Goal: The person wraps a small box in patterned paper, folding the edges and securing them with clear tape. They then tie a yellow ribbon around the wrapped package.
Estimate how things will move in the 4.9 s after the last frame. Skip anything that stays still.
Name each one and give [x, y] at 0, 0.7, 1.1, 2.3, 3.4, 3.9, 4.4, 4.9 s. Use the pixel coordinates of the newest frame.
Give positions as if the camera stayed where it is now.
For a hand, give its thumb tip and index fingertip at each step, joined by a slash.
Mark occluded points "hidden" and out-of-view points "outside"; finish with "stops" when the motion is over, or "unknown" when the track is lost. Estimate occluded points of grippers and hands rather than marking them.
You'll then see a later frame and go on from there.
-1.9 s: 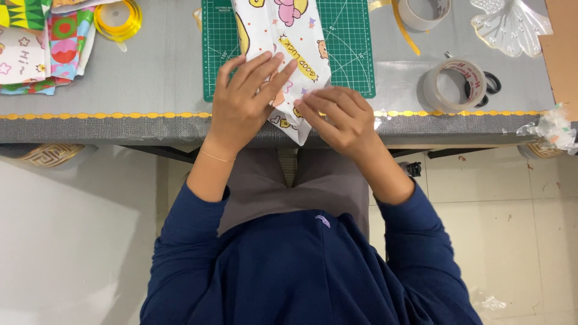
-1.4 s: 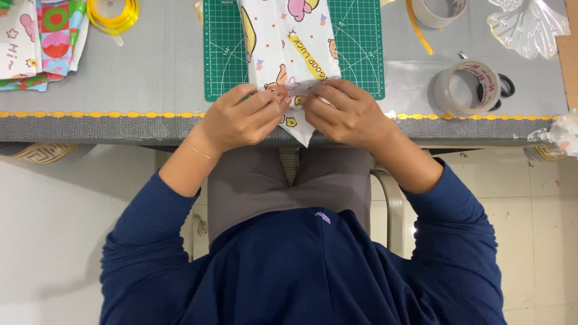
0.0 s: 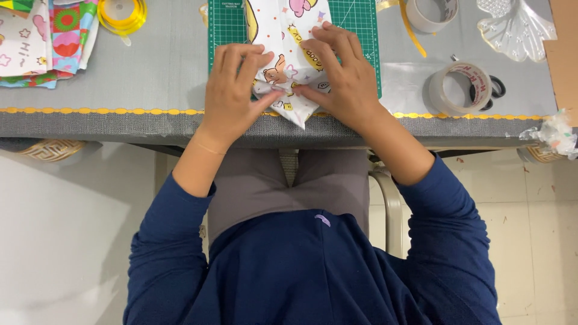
box wrapped in white cartoon-patterned paper: [289, 38] [279, 48] [282, 48] [288, 49] [295, 52] [298, 53] [339, 49] [354, 60]
roll of clear tape: [460, 89] [460, 89] [460, 89] [460, 89] [460, 89] [460, 89] [460, 89] [468, 99]
left hand: [287, 92]/[265, 58] [289, 86]/[266, 66] [289, 80]/[265, 66] [289, 97]/[286, 64] [272, 95]/[257, 103] [267, 106]/[253, 99] [268, 97]/[260, 101] [269, 137]/[267, 137]
right hand: [290, 86]/[307, 46] [302, 118]/[311, 102] [304, 129]/[306, 123] [297, 85]/[303, 86] [301, 88]/[301, 88] [297, 81]/[297, 82] [311, 73]/[314, 55] [457, 119]/[462, 115]

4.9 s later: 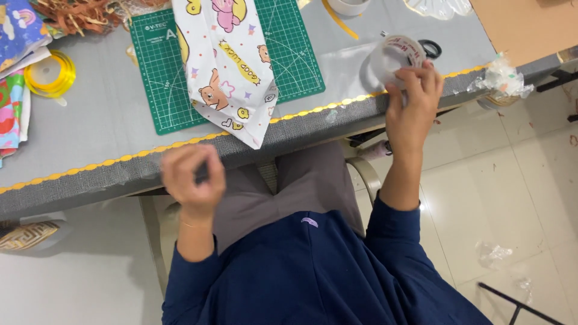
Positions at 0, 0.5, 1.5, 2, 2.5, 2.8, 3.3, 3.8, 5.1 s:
roll of clear tape: [398, 61] [312, 158] [302, 153] [330, 133] [350, 67] [342, 67] [342, 65] [345, 69] [338, 70]
black-handled scissors: [424, 48] [424, 48] [424, 48] [424, 48] [424, 48] [424, 48] [424, 48] [424, 48] [385, 48]
left hand: [212, 149]/[209, 149] [289, 184]/[270, 130] [311, 184]/[308, 164] [356, 167]/[327, 137] [366, 50]/[372, 24] [356, 46]/[362, 25] [360, 39]/[361, 18] [356, 30]/[355, 32] [359, 59]/[357, 34]
right hand: [392, 83]/[394, 78] [337, 171]/[335, 166] [336, 143]/[336, 140] [367, 95]/[361, 102] [384, 25]/[380, 37] [364, 28]/[364, 30] [360, 24]/[356, 22] [406, 37]/[410, 28] [397, 64]/[394, 35]

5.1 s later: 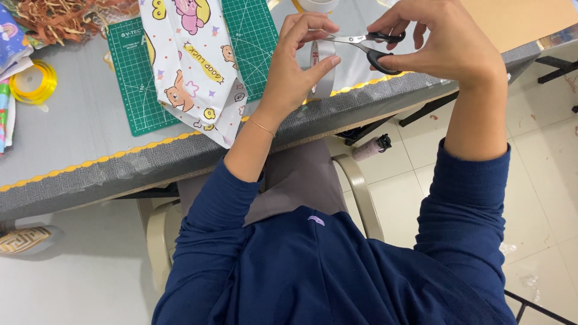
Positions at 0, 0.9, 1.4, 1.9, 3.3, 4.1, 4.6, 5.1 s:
box wrapped in white cartoon-patterned paper: [190, 54] [190, 54] [190, 54] [190, 54] [221, 55] [215, 56] [205, 42] [203, 38]
roll of clear tape: [322, 69] [322, 63] [331, 60] [356, 66] stops
black-handled scissors: [366, 45] [375, 45] [380, 36] stops
left hand: [339, 58]/[334, 32] [339, 59]/outside [328, 54]/outside [267, 169]/[256, 125] [234, 67]/[208, 45] [239, 79]/[211, 55] [214, 79]/[214, 54] [223, 79]/[218, 58]
right hand: [379, 60]/[374, 32] [396, 46]/[387, 45] [324, 89]/[338, 86] [305, 110]/[307, 93] [254, 122]/[247, 120] [249, 106]/[245, 103] [229, 73]/[231, 67] [223, 63]/[234, 43]

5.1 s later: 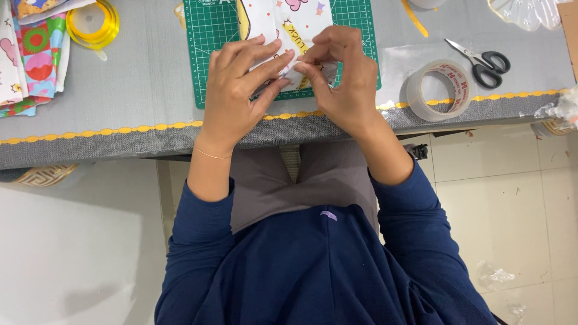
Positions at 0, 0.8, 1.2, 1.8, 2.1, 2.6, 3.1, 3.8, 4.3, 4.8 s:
left hand: [288, 77]/[291, 54] [289, 65]/[291, 52] [287, 66]/[278, 60] [284, 66]/[282, 68] [285, 66]/[283, 67] [286, 67]/[288, 63] stops
right hand: [298, 62]/[320, 44] [297, 51]/[322, 29] [294, 49]/[316, 29] [294, 50]/[318, 31] [295, 51]/[318, 33] [296, 50]/[319, 29] stops

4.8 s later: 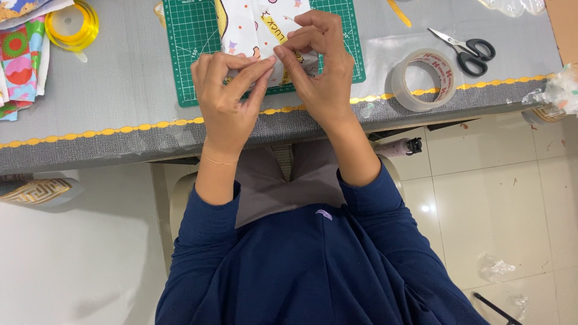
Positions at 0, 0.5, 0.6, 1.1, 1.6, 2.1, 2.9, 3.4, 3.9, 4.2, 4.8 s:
box wrapped in white cartoon-patterned paper: [268, 30] [269, 30] [269, 30] [268, 29] [268, 55] [268, 56] [265, 51] [258, 45] [254, 35] [256, 28] [257, 32]
left hand: [270, 64]/[270, 59] [269, 65]/[271, 59] [270, 64]/[270, 59] [271, 65]/[271, 57] [273, 67]/[275, 58] [275, 73]/[277, 62] [273, 74]/[274, 61] [271, 73]/[267, 70] [269, 72]/[261, 75] stops
right hand: [278, 47]/[300, 24] [278, 47]/[299, 23] [279, 47]/[299, 23] [279, 46]/[298, 24] [289, 59]/[300, 47] [285, 74]/[291, 62] [299, 66]/[300, 57] [284, 55]/[285, 60] [277, 58]/[278, 57] [274, 59]/[278, 53] [273, 60]/[277, 14]

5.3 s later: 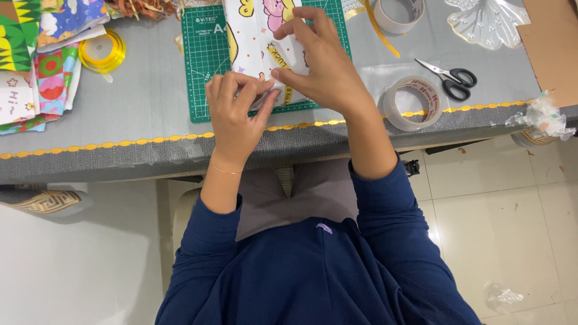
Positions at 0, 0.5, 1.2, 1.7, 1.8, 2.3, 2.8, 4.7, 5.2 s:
box wrapped in white cartoon-patterned paper: [267, 45] [270, 39] [290, 54] [289, 78] [290, 79] [284, 71] stops
left hand: [277, 88]/[268, 85] [260, 79]/[225, 33] [277, 117]/[224, 56] [288, 127]/[280, 88] [289, 125]/[283, 91] [289, 132]/[295, 92] [282, 110]/[317, 92] [288, 108]/[319, 117] [288, 104]/[316, 110]
right hand: [277, 71]/[280, 37] [291, 78]/[307, 30] [310, 113]/[353, 64] [297, 129]/[317, 91] [299, 125]/[306, 103] [306, 125]/[304, 117] [309, 145]/[315, 130] outside outside

